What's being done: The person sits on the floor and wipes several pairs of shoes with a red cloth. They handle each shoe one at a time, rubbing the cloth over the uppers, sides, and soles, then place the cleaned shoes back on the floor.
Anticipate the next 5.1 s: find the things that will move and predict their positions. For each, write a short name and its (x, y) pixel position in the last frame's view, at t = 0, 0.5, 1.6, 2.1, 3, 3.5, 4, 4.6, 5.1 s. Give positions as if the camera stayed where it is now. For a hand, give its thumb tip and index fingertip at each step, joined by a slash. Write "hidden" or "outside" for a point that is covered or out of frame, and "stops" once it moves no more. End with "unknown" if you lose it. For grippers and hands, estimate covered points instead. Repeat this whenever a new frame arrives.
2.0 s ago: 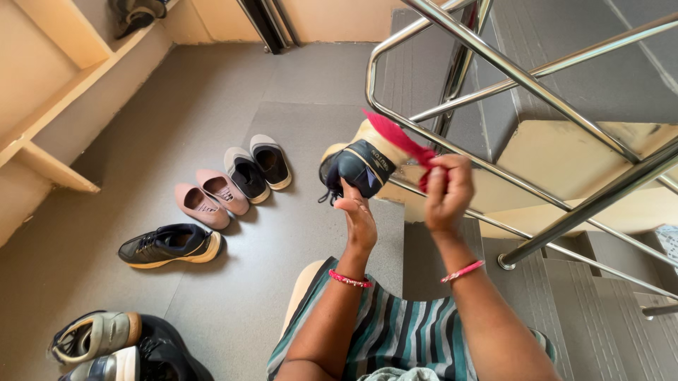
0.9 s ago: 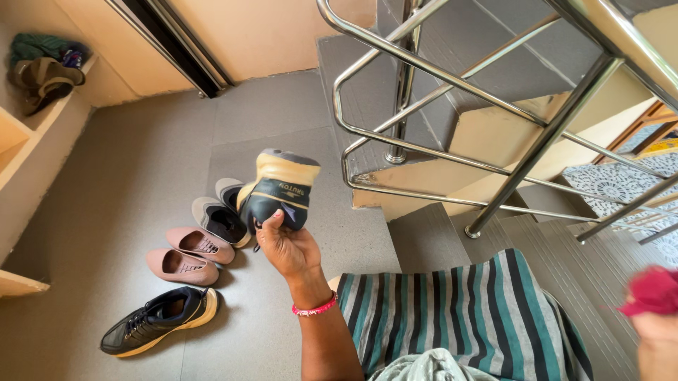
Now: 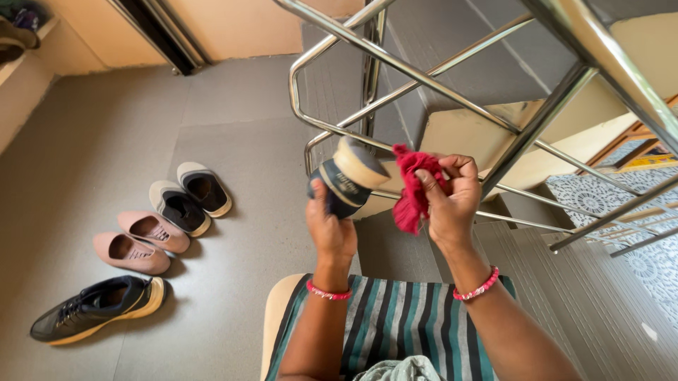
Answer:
black sneaker with tan sole: (347, 178) (337, 163) (304, 154) (297, 155) (300, 168) (317, 180) (330, 178) (340, 172) (333, 174)
red cloth: (415, 187) (386, 172) (366, 160) (356, 167) (353, 175) (368, 167) (368, 176) (365, 175) (364, 183)
left hand: (313, 185)/(331, 170) (379, 193)/(370, 172) (364, 210)/(363, 196) (360, 205)/(358, 193) (357, 196)/(350, 187) (360, 197)/(359, 194) (353, 199)/(349, 185) (329, 195)/(329, 186) (313, 190)/(314, 178)
right hand: (425, 169)/(443, 160) (396, 182)/(395, 163) (378, 174)/(360, 156) (367, 181)/(354, 167) (366, 191)/(355, 174) (372, 185)/(361, 168) (376, 184)/(364, 168) (372, 186)/(362, 170) (366, 193)/(360, 180)

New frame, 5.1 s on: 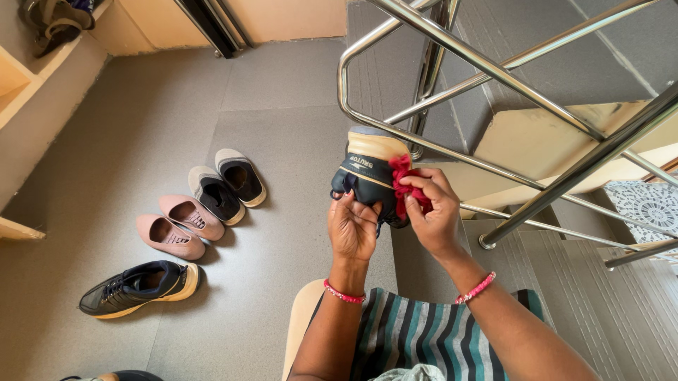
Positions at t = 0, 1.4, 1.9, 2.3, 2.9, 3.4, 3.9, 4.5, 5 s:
black sneaker with tan sole: (372, 173) (380, 165) (387, 170) (388, 169) (380, 177) (357, 158) (366, 149) (356, 147) (335, 159)
red cloth: (407, 185) (400, 178) (383, 197) (377, 199) (404, 186) (417, 189) (401, 186) (422, 194) (413, 190)
left hand: (349, 189)/(350, 174) (357, 188)/(363, 174) (338, 200)/(378, 175) (335, 205)/(377, 172) (420, 217)/(403, 185) (407, 219)/(407, 200) (412, 223)/(419, 214) (399, 219)/(408, 203) (377, 209)/(374, 189)
right hand: (409, 196)/(403, 182) (402, 196)/(398, 180) (388, 214)/(380, 199) (386, 215)/(376, 200) (412, 200)/(401, 179) (422, 189)/(411, 172) (408, 194)/(397, 180) (436, 177)/(424, 167) (420, 187)/(416, 175)

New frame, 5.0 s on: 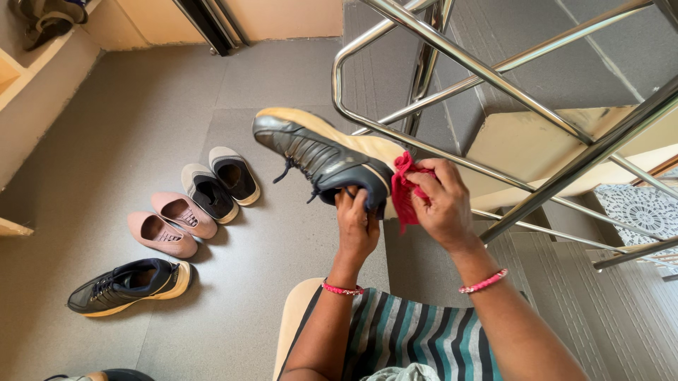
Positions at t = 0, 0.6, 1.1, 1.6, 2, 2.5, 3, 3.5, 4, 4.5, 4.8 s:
black sneaker with tan sole: (331, 158) (346, 159) (368, 159) (368, 163) (368, 166) (371, 168) (360, 164) (353, 167) (358, 173) (375, 171) (381, 170)
red cloth: (407, 188) (407, 179) (437, 168) (428, 170) (418, 181) (391, 184) (373, 203) (416, 193) (411, 193) (452, 182) (456, 179)
left hand: (371, 208)/(369, 187) (316, 172)/(324, 159) (323, 173)/(336, 156) (326, 174)/(339, 157) (329, 175)/(342, 157) (322, 176)/(335, 157) (299, 176)/(310, 156) (294, 180)/(303, 161) (303, 174)/(319, 159) (296, 176)/(311, 158) (333, 173)/(360, 170)
right hand: (413, 186)/(410, 174) (411, 182)/(414, 170) (436, 176)/(442, 165) (426, 186)/(426, 174) (418, 187)/(418, 174) (401, 199)/(401, 189) (381, 212)/(386, 211) (418, 186)/(431, 183) (411, 180)/(417, 178) (469, 176)/(456, 169) (470, 171)/(461, 165)

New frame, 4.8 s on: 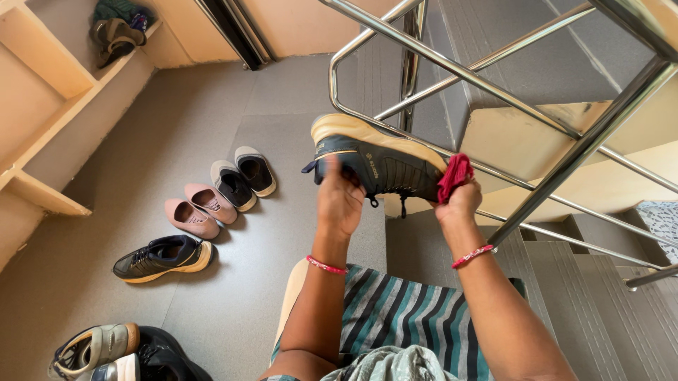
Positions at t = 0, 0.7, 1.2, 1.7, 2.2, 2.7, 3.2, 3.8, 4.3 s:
black sneaker with tan sole: (378, 163) (377, 165) (379, 160) (385, 164) (386, 165) (386, 163) (385, 161) (376, 157) (357, 154)
red cloth: (454, 176) (436, 158) (393, 158) (402, 152) (405, 150) (404, 148) (398, 150) (388, 166) (377, 174)
left hand: (330, 160)/(355, 159) (377, 182)/(370, 181) (381, 182)/(374, 176) (392, 188)/(379, 182) (398, 189)/(390, 183) (389, 185)/(379, 181) (386, 182)/(376, 179) (370, 180)/(359, 174) (352, 175)/(343, 172)
right hand: (467, 168)/(459, 162) (428, 162)/(440, 153) (402, 177)/(394, 155) (419, 171)/(410, 152) (412, 171)/(403, 154) (419, 170)/(409, 154) (410, 173)/(400, 154) (397, 185)/(386, 171) (387, 191)/(377, 179)

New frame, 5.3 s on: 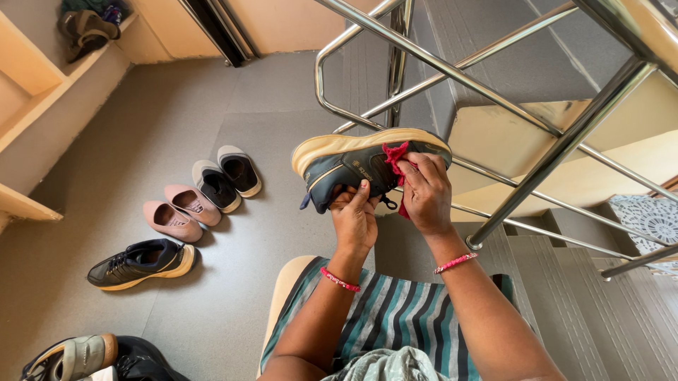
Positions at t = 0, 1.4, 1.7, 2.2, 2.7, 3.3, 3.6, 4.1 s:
black sneaker with tan sole: (367, 164) (361, 165) (359, 165) (385, 158) (407, 162) (403, 169) (404, 170) (391, 166)
red cloth: (397, 164) (423, 157) (422, 160) (459, 155) (465, 151) (458, 152) (457, 152) (467, 145)
left hand: (363, 182)/(354, 178) (360, 181)/(350, 178) (357, 181)/(345, 177) (350, 179)/(349, 169) (376, 192)/(369, 205) (407, 227)/(366, 149) (404, 215)/(372, 148) (393, 209)/(359, 151)
right hand: (406, 172)/(397, 159) (429, 164)/(424, 147) (436, 164)/(432, 147) (457, 153)/(455, 144) (448, 153)/(467, 138) (442, 157)/(457, 142) (443, 158)/(454, 147) (455, 156)/(470, 139)

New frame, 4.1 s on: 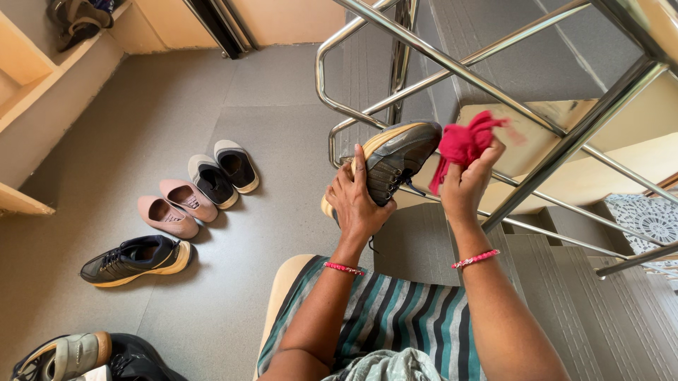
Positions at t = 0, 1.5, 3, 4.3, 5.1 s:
black sneaker with tan sole: (389, 164) (381, 170) (378, 178) (390, 169) (378, 174)
red cloth: (466, 143) (418, 154) (409, 151) (446, 148) (413, 169)
left hand: (390, 207)/(357, 148) (388, 208)/(361, 149) (387, 210)/(372, 152) (392, 208)/(362, 152) (386, 196)/(349, 155)
right hand: (454, 154)/(469, 137) (412, 161)/(410, 152) (412, 164)/(405, 152) (450, 147)/(447, 137) (410, 165)/(409, 161)

